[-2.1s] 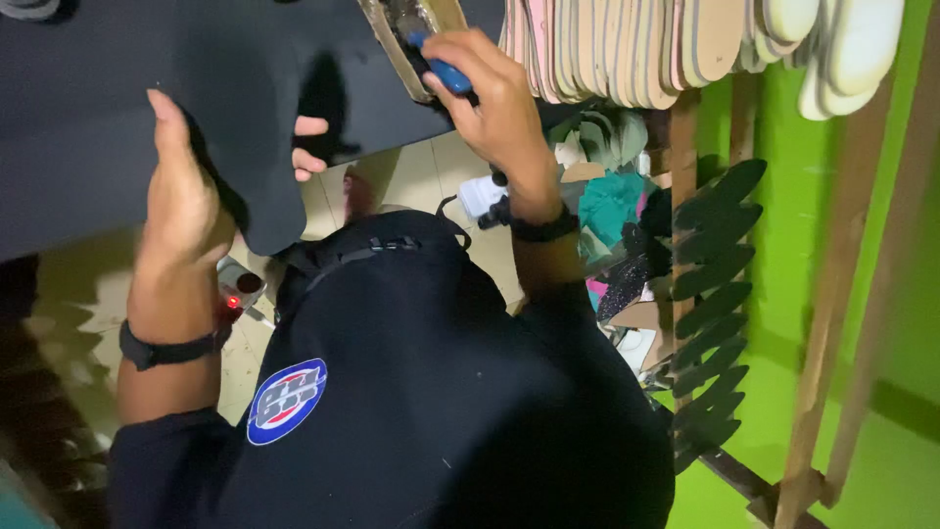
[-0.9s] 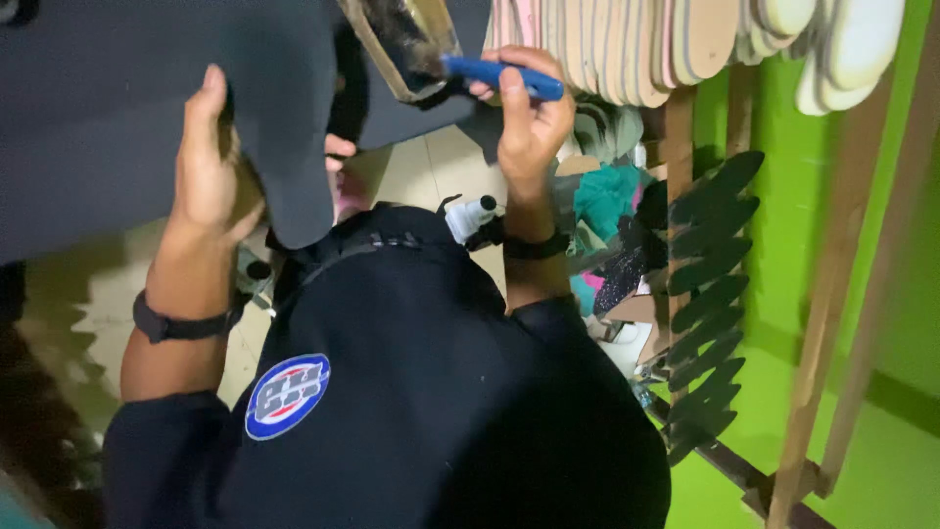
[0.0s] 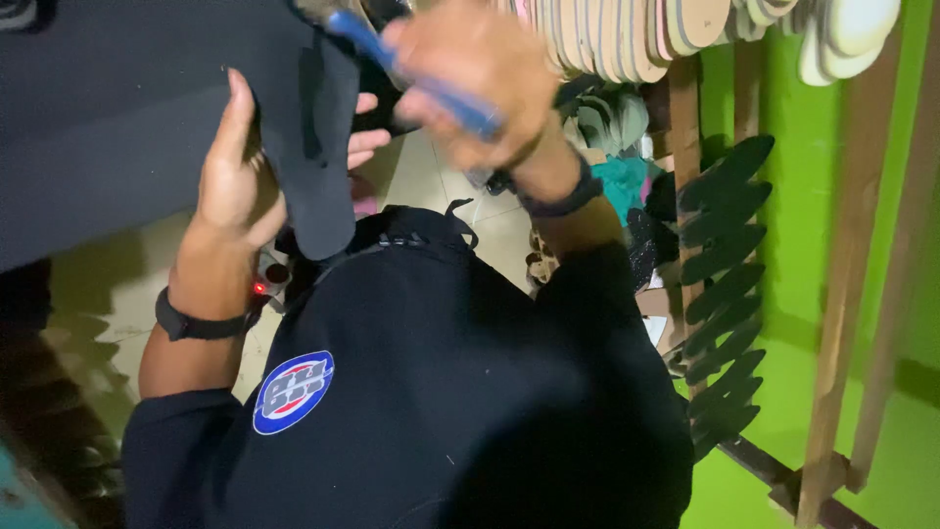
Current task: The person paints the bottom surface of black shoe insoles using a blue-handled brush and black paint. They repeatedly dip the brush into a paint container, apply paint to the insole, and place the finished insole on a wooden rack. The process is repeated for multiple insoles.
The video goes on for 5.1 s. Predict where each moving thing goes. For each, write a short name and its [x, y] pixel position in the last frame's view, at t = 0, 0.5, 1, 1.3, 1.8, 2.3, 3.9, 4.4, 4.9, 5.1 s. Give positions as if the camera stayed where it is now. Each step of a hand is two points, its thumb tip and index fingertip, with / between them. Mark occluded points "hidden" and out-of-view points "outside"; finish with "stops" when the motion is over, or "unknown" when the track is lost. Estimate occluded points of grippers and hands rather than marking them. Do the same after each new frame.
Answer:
black shoe insole: [305, 118] [305, 113] [312, 120] [327, 114] [320, 118] [333, 117] [349, 133] [341, 140] stops
blue-handled brush: [394, 62] [394, 141] [365, 158] [412, 148] [390, 133] [450, 101] [445, 58] [428, 141] [432, 101] [439, 139]
left hand: [224, 75]/[340, 75] [212, 57]/[337, 64] [220, 65]/[339, 63] [241, 69]/[350, 65] [241, 72]/[339, 73] [255, 78]/[357, 78] [290, 104]/[373, 118] [286, 102]/[363, 106] [289, 106]/[362, 109] [282, 100]/[359, 100]
right hand: [405, 105]/[409, 60] [403, 151]/[400, 129] [363, 211]/[373, 186] [431, 146]/[421, 130] [378, 174]/[392, 158] [451, 109]/[456, 82] [457, 63]/[447, 49] [421, 156]/[429, 132] [429, 125]/[438, 104] [443, 144]/[447, 128]

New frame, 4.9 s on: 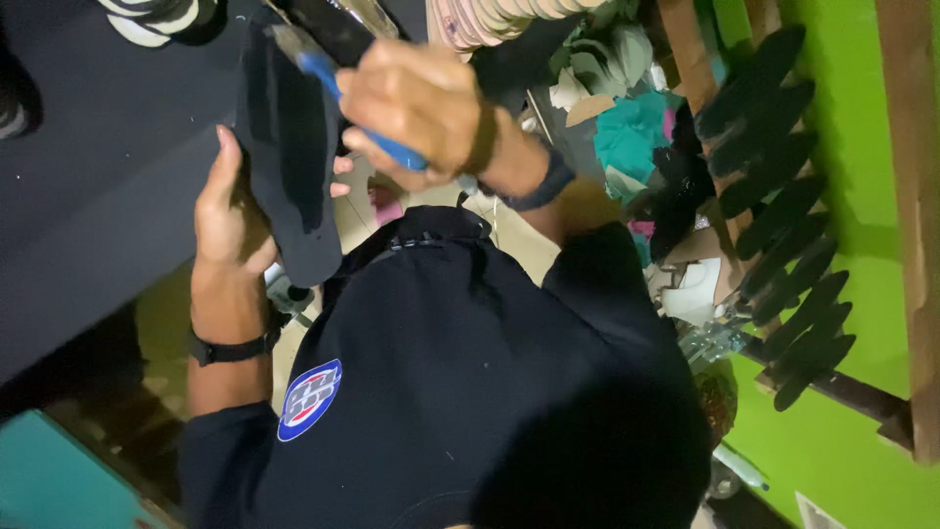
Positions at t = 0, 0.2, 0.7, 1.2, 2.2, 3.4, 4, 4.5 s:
black shoe insole: [289, 150] [284, 148] [269, 120] [287, 134] [293, 128] [261, 109] [249, 124] [247, 125]
blue-handled brush: [347, 94] [368, 132] [325, 203] [335, 125] [354, 149] [316, 203] [331, 129] [332, 145]
left hand: [220, 128]/[302, 114] [211, 124]/[297, 104] [193, 107]/[290, 113] [212, 102]/[293, 101] [226, 116]/[290, 83] [191, 99]/[253, 68] [189, 125]/[258, 107] [188, 130]/[226, 77]
right hand: [352, 120]/[352, 96] [374, 137]/[373, 119] [325, 230]/[327, 206] [350, 179]/[351, 156] [388, 129]/[369, 120] [339, 258]/[342, 230] [362, 166]/[348, 131] [354, 138]/[339, 125]

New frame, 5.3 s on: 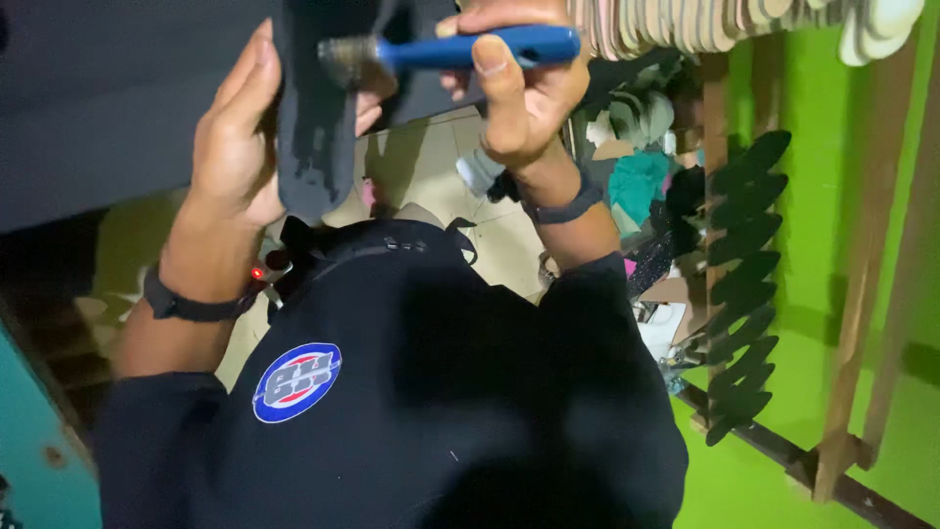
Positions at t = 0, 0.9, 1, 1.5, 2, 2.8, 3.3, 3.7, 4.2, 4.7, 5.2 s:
black shoe insole: [319, 81] [294, 53] [288, 54] [302, 73] [315, 55] [303, 58] [329, 61] [317, 60] [307, 69] [329, 73] [322, 79]
blue-handled brush: [448, 51] [364, 169] [368, 209] [365, 114] [407, 109] [363, 184] [403, 142] [432, 149] [403, 203] [421, 105] [406, 204]
left hand: [260, 48]/[308, 18] [230, 20]/outside [220, 21]/outside [237, 25]/outside [251, 21]/outside [229, 23]/outside [267, 27]/outside [248, 21]/outside [234, 35]/outside [270, 42]/[306, 15] [265, 37]/[308, 14]
right hand: [478, 62]/[470, 42] [366, 225]/[379, 195] [378, 251]/[384, 222] [377, 174]/[388, 137] [429, 132]/[429, 108] [368, 238]/[379, 211] [414, 185]/[414, 160] [438, 171]/[439, 150] [417, 233]/[414, 208] [444, 120]/[431, 94] [424, 232]/[417, 203]

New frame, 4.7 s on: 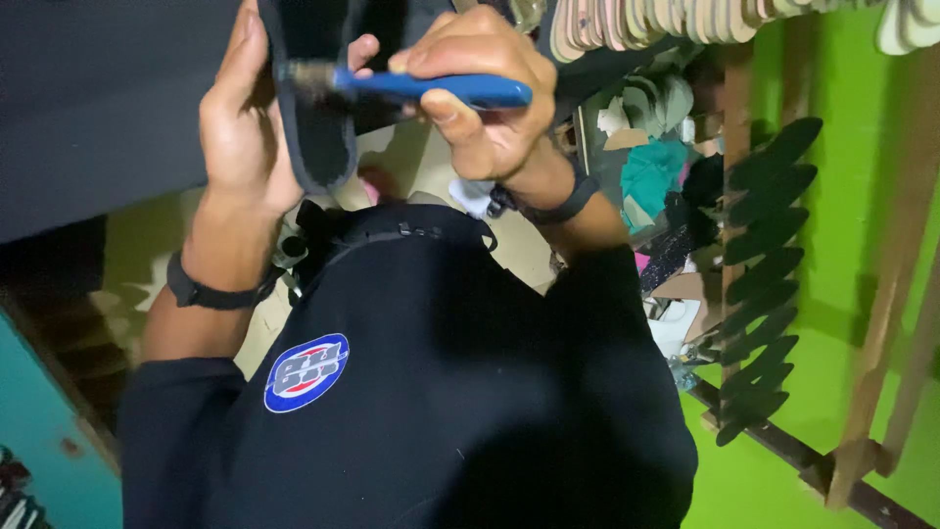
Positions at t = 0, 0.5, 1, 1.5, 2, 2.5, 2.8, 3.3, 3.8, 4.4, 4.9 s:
black shoe insole: [311, 59] [303, 65] [307, 62] [325, 81] [322, 89] [293, 92] [305, 94] [290, 100] [301, 97] [333, 83] [314, 71]
blue-handled brush: [404, 87] [396, 194] [394, 185] [463, 78] [401, 213] [342, 182] [366, 161] [351, 245] [383, 88] [417, 99] [379, 154]
left hand: [245, 28]/outside [238, 23]/outside [233, 21]/outside [258, 63]/[307, 26] [268, 99]/[310, 45] [170, 106]/[295, 72] [163, 111]/[311, 79] [162, 111]/[298, 63] [179, 95]/[310, 73] [225, 85]/[337, 51] [262, 92]/[281, 22]
right hand: [429, 101]/[414, 74] [417, 223]/[407, 192] [403, 245]/[415, 219] [484, 105]/[482, 72] [425, 222]/[415, 206] [355, 236]/[366, 197] [396, 160]/[388, 142] [377, 282]/[378, 251] [402, 136]/[407, 100] [460, 89]/[442, 66] [385, 187]/[393, 157]

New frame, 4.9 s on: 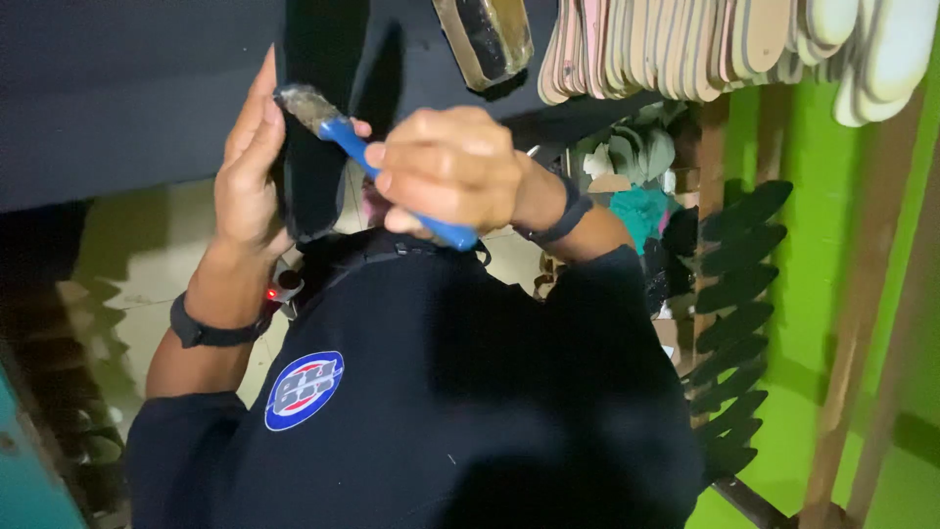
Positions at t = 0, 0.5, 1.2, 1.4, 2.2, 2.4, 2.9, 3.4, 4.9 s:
black shoe insole: [319, 88] [322, 103] [337, 98] [336, 94] [338, 101] [352, 104] [331, 97] [198, 114] [373, 91]
blue-handled brush: [374, 166] [370, 107] [468, 53] [420, 157] [459, 122] [476, 74] [500, 77] [496, 29] outside
left hand: [267, 104]/[290, 42] [265, 107]/[290, 57] [271, 131]/[303, 88] [274, 117]/[305, 81] [276, 116]/[310, 84] [284, 117]/[318, 75] [267, 114]/[291, 68] [123, 162]/[149, 130] [337, 74]/[385, 59]
right hand: [378, 198]/[387, 170] [371, 166]/[388, 136] [497, 51]/[489, 36] [422, 185]/[431, 160] [484, 139]/[482, 121] [506, 71]/[512, 49] [527, 101]/[520, 81] [493, 61]/[493, 41] [383, 218]/[434, 160]

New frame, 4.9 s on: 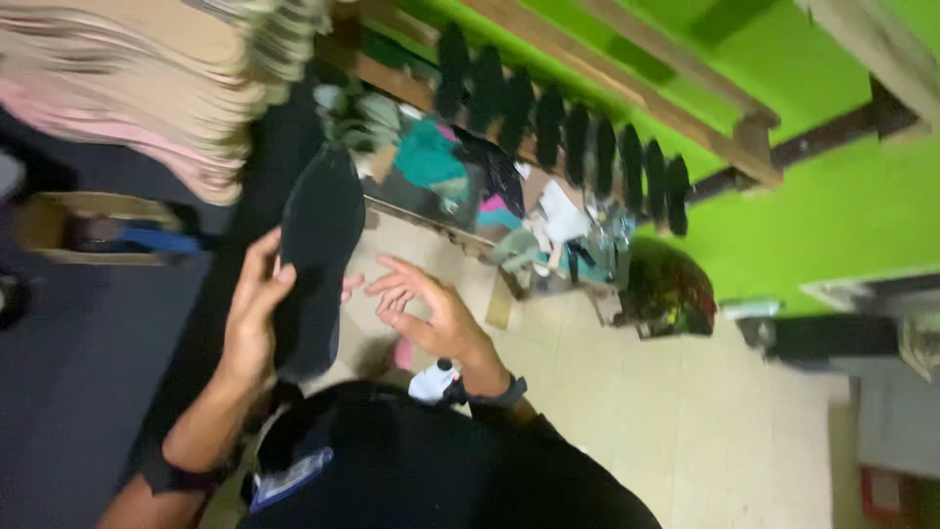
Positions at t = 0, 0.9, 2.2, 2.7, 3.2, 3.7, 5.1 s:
black shoe insole: [317, 257] [424, 209] [338, 197] [342, 193] [334, 192] [320, 148] hidden
left hand: [290, 270]/[297, 227] [408, 229]/[405, 191] [314, 177]/[311, 174] [327, 169]/[323, 161] [321, 159]/[306, 154] [300, 171]/[285, 148] [295, 396]/[268, 390]
right hand: [387, 314]/[382, 253] [422, 301]/[440, 245] [326, 216]/[342, 173] [331, 220]/[347, 174] [331, 223]/[342, 180] [350, 215]/[344, 179] [441, 154]/[421, 127]

